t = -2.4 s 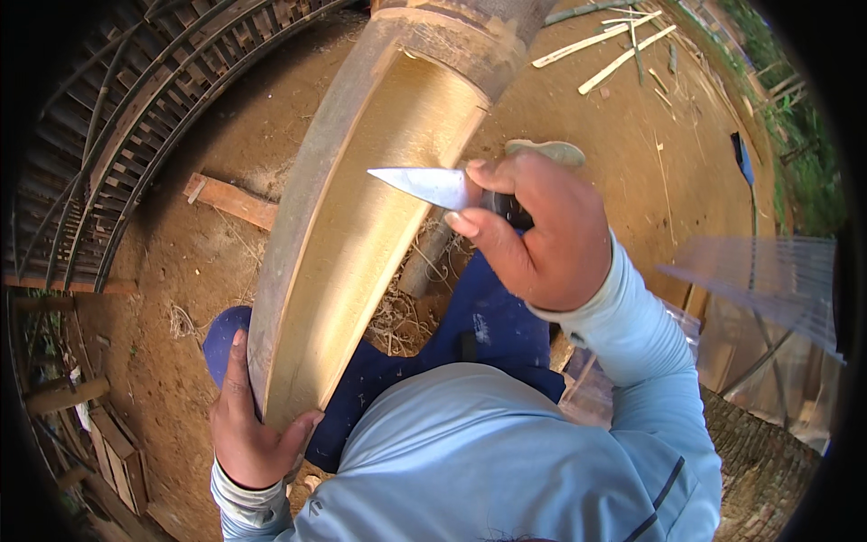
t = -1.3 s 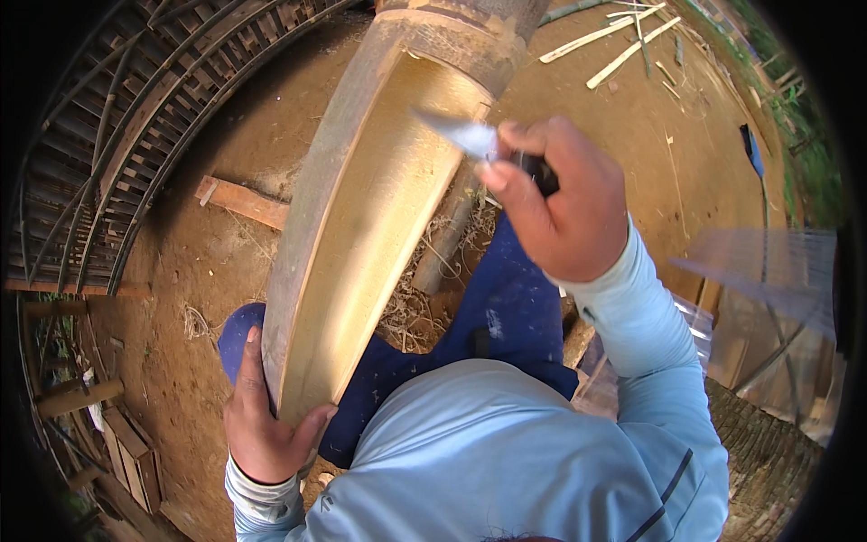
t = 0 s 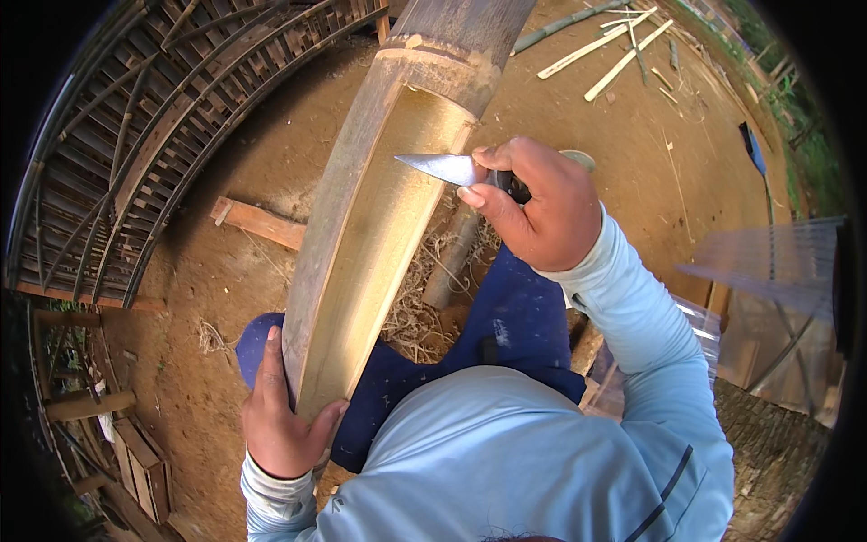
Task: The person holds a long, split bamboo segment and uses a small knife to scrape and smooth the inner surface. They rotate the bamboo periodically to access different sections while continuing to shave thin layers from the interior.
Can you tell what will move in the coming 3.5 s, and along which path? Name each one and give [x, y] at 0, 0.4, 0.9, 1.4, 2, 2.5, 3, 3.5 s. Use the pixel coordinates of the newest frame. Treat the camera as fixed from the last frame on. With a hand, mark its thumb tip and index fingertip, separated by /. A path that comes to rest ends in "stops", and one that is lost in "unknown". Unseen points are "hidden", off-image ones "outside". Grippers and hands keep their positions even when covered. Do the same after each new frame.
large bamboo segment with cut opening: [377, 224] [373, 221] [368, 222] [365, 214] stops
small knife with black handle: [474, 172] [478, 183] [462, 211] [446, 216] [436, 221] [446, 217] [439, 214] [464, 161]
right hand: [469, 193]/[491, 168] [473, 207]/[491, 177] [454, 231]/[476, 197] [435, 239]/[461, 199] [421, 247]/[459, 213] [438, 224]/[473, 197] [437, 223]/[466, 188] [450, 198]/[480, 168]

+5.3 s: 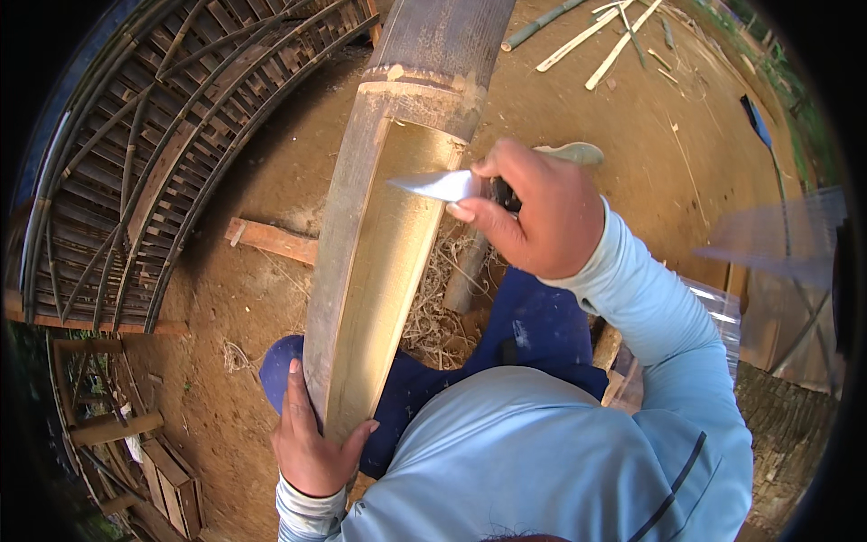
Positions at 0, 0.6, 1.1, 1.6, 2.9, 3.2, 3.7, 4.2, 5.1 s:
large bamboo segment with cut opening: [377, 233] [383, 237] [386, 238] [391, 238] [393, 259] [382, 269] [333, 258] [316, 232] [313, 221]
small knife with black handle: [470, 187] [474, 196] [484, 208] [516, 203] [483, 224] [475, 233] [452, 234] [394, 267] [397, 234]
left hand: [371, 429]/[287, 358] [369, 429]/[289, 362] [370, 427]/[293, 363] [367, 426]/[297, 365] [370, 474]/[315, 353] [363, 457]/[318, 355] [362, 437]/[281, 361] [360, 431]/[272, 368] [358, 428]/[270, 368]
right hand: [460, 210]/[496, 187] [467, 214]/[499, 191] [471, 229]/[489, 184] [511, 195]/[499, 167] [429, 270]/[452, 216] [418, 273]/[440, 220] [450, 249]/[450, 213] [412, 287]/[402, 270] [419, 254]/[419, 239]

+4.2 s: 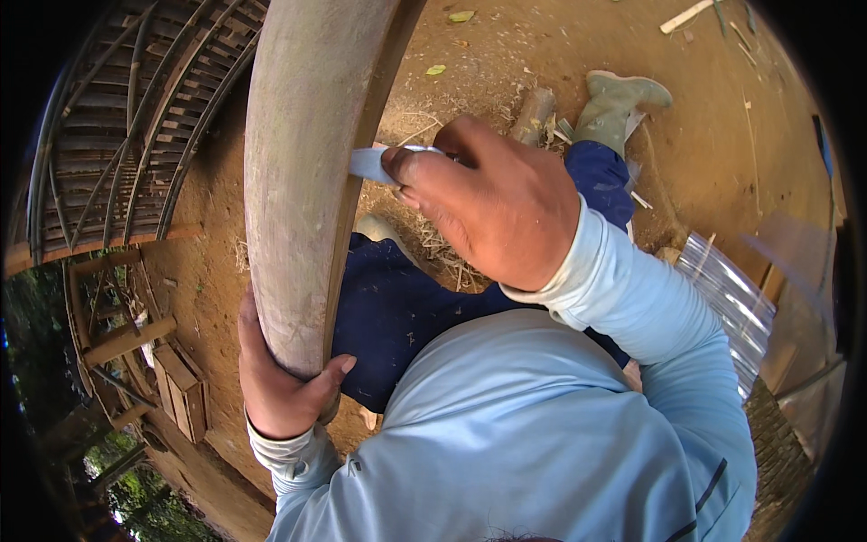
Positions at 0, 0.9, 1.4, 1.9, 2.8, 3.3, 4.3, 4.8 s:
large bamboo segment with cut opening: [314, 122] [310, 109] [312, 105] [303, 99] [293, 100] [290, 104] [296, 101] [302, 103]
small knife with black handle: [400, 165] [406, 123] [407, 110] [407, 98] [430, 36] [419, 40] [412, 85] [430, 84]
right hand: [421, 193]/[410, 171] [436, 151]/[436, 131] [443, 135]/[449, 119] [440, 126]/[445, 106] [454, 71]/[468, 54] [441, 74]/[458, 60] [400, 84]/[393, 28] [439, 81]/[445, 66]

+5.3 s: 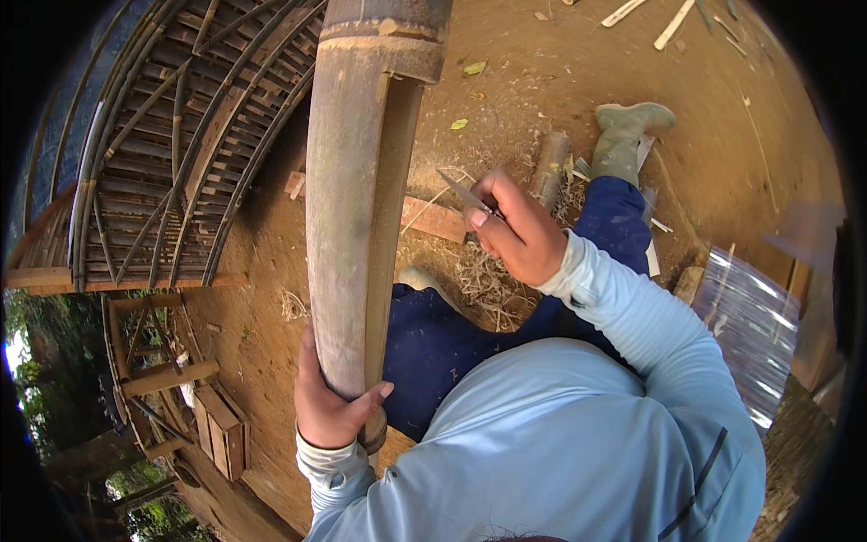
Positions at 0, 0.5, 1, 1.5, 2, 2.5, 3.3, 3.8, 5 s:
large bamboo segment with cut opening: [356, 176] [363, 182] [362, 187] [354, 199] [356, 202] [357, 205] [357, 210] hidden [350, 222]
small knife with black handle: [477, 206] [458, 116] [441, 110] [435, 115] [431, 153] [436, 148] [425, 164] [423, 170] [407, 184]
right hand: [474, 219]/[478, 209] [468, 127]/[482, 123] [450, 138]/[459, 123] [433, 154]/[452, 146] [444, 161]/[456, 150] [443, 162]/[452, 152] [434, 179]/[444, 169] [436, 190]/[441, 179] [413, 205]/[428, 192]

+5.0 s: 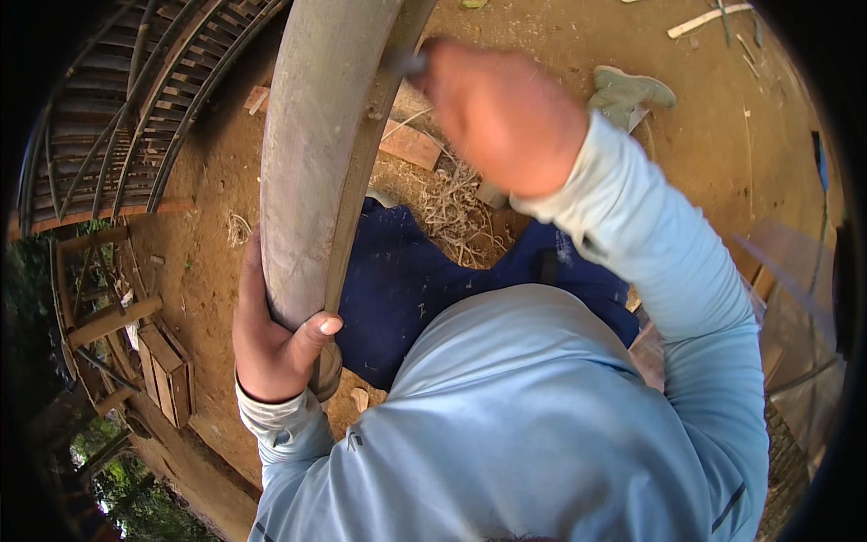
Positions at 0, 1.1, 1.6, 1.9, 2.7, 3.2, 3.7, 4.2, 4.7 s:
large bamboo segment with cut opening: [328, 106] [328, 112] [336, 95] [340, 90] [336, 124] [329, 123] [343, 99] [361, 69] [335, 57]
small knife with black handle: [413, 65] [372, 221] [416, 73] [426, 111] [444, 69] [417, 148] [482, 11] outside outside
left hand: [345, 322]/[261, 232] [346, 315]/[263, 229] [336, 319]/[266, 223] [338, 319]/[271, 220] [264, 301]/[287, 213] [264, 303]/[286, 207] [331, 324]/[274, 220] [371, 324]/[267, 230] [367, 323]/[256, 240]
right hand: [416, 90]/[436, 80] [394, 227]/[406, 215] [423, 95]/[449, 95] [429, 128]/[453, 123] [437, 93]/[392, 44] [418, 179]/[375, 130] [478, 31]/outside outside/[525, 13] [500, 12]/[506, 15]

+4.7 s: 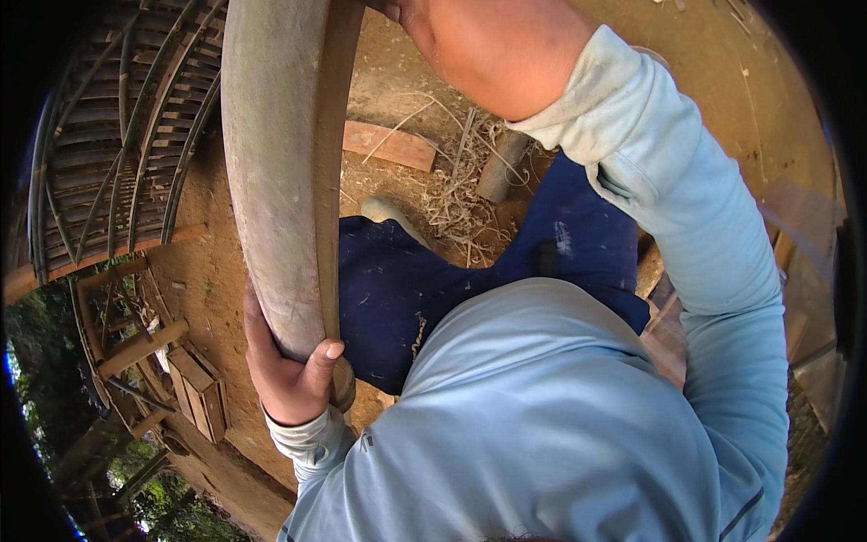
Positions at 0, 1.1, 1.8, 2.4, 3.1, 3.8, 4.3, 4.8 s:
large bamboo segment with cut opening: [284, 95] [289, 96] [286, 98] [289, 121] [283, 170] [293, 99] [319, 70] [338, 78]
small knife with black handle: [385, 5] [370, 32] [360, 139] [397, 149] [374, 80] [451, 18] outside outside
left hand: [352, 346]/[250, 277] [356, 347]/[249, 278] [352, 342]/[249, 279] [340, 350]/[257, 275] [344, 376]/[280, 333] [297, 352]/[266, 274] [306, 354]/[271, 284] [309, 355]/[269, 291]
right hand: [427, 13]/[440, 12] [413, 54]/[417, 43] [379, 166]/[394, 154] [376, 187]/[396, 161] [326, 115]/[332, 72] outside outside outside

